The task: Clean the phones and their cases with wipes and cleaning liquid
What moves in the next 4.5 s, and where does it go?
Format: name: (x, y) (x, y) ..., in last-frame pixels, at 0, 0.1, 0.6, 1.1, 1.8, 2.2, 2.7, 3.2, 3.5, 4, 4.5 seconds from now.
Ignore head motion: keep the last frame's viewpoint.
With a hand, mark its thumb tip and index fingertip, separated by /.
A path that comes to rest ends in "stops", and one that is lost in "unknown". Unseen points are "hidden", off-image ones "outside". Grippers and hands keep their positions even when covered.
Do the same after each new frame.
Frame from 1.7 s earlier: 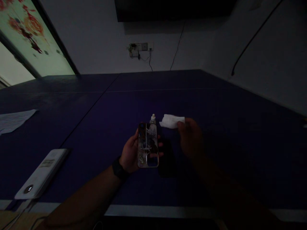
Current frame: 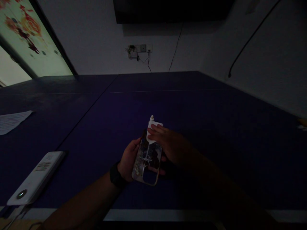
patterned phone case: (148, 160) (145, 160) (145, 153) (141, 148) (143, 153) (143, 152) (148, 155) (147, 157) (144, 143) (140, 142) (132, 140)
white cleaning wipe: (154, 132) (149, 142) (165, 126) (145, 160) (153, 139) (153, 138) (171, 124) (144, 145) (137, 167) (142, 152) (153, 139)
left hand: (144, 138)/(158, 143) (143, 138)/(154, 141) (141, 136)/(156, 136) (140, 135)/(150, 129) (140, 136)/(151, 133) (139, 135)/(150, 131) (144, 137)/(157, 137) (141, 138)/(149, 139) (138, 134)/(150, 133) (134, 133)/(145, 130) (120, 129)/(130, 120)
right hand: (153, 147)/(145, 141) (150, 155)/(141, 151) (172, 126)/(163, 122) (150, 168)/(141, 166) (155, 152)/(145, 150) (155, 151)/(145, 147) (172, 127)/(166, 120) (145, 157)/(135, 154) (139, 176)/(131, 172) (142, 169)/(134, 164) (157, 152)/(145, 143)

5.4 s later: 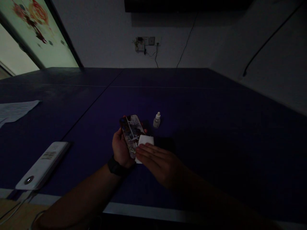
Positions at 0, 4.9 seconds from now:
patterned phone case: (134, 135) (156, 156)
white cleaning wipe: (144, 147) (157, 144)
left hand: (125, 126)/(137, 119) (163, 176)/(163, 140)
right hand: (149, 161)/(136, 155) (166, 163)/(152, 156)

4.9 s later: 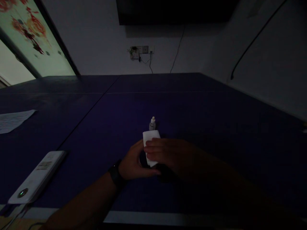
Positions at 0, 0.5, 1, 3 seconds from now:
patterned phone case: (152, 160) (152, 159) (153, 157) (156, 151)
white cleaning wipe: (152, 148) (153, 156) (154, 156) (160, 128)
right hand: (160, 165)/(147, 159) (163, 172)/(148, 168) (167, 172)/(150, 167) (162, 122)/(155, 126)

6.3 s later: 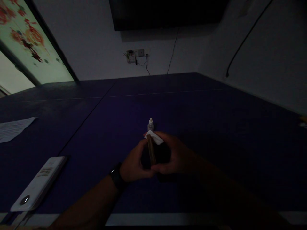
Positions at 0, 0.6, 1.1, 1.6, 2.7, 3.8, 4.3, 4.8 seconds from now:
patterned phone case: (152, 152) (153, 158) (154, 163) (145, 151) (137, 159) (129, 149) stops
white cleaning wipe: (154, 137) (154, 165) (154, 145) (167, 130) (168, 129) stops
right hand: (151, 174)/(147, 135) (165, 181)/(148, 175) (164, 163)/(148, 157) (176, 138)/(163, 137) (168, 132)/(163, 133) (170, 129)/(165, 129) stops

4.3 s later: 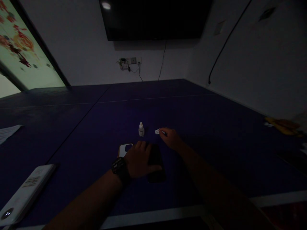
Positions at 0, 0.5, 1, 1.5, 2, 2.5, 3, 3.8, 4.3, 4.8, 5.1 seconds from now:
white cleaning wipe: (158, 131) (158, 131) (162, 128) (161, 128) (160, 127) (146, 130) (145, 130) (135, 149) (135, 148) (132, 156) (139, 142)
black smartphone: (155, 162) (155, 160) (149, 154) (142, 159) (138, 154) (142, 158) (142, 160) (142, 164) (140, 166) (139, 164) (140, 162)
left hand: (162, 170)/(153, 147) (166, 162)/(150, 142) (157, 158)/(153, 144) (135, 141)/(146, 144) (129, 142)/(144, 139) (129, 144)/(144, 141) (132, 144)/(149, 148) (127, 144)/(142, 144) (126, 144)/(143, 143) (123, 142)/(143, 143) (123, 142)/(142, 138)
right hand: (159, 132)/(155, 133) (160, 131)/(157, 133) (163, 128)/(159, 129) (163, 126)/(159, 130) (162, 126)/(160, 123) (150, 141)/(144, 135) (149, 140)/(139, 133) (138, 174)/(128, 156) (140, 187)/(129, 152) (143, 198)/(127, 161) (147, 181)/(134, 147)

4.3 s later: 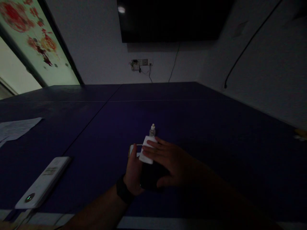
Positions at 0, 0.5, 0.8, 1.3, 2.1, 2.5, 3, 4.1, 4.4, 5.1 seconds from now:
white cleaning wipe: (148, 149) (146, 157) (153, 144) (148, 181) (156, 156) (152, 175) (153, 172) (148, 181) (149, 153) (152, 186)
black smartphone: (152, 168) (151, 167) (152, 165) (148, 159) (150, 161) (150, 157) (150, 157) (152, 159) (152, 168) (150, 160)
left hand: (138, 144)/(156, 145) (135, 142)/(156, 145) (135, 142)/(154, 140) (132, 141)/(153, 140) (134, 142)/(153, 139) (134, 142)/(154, 140) (133, 141)/(154, 139) (132, 142)/(155, 143) (133, 143)/(153, 141) (131, 140)/(155, 141)
right hand: (154, 190)/(142, 153) (157, 203)/(141, 162) (161, 185)/(148, 148) outside/(142, 194) (168, 192)/(150, 159) (168, 215)/(146, 180) (170, 213)/(147, 176) (165, 226)/(141, 184) (161, 193)/(144, 157) (169, 227)/(147, 198)

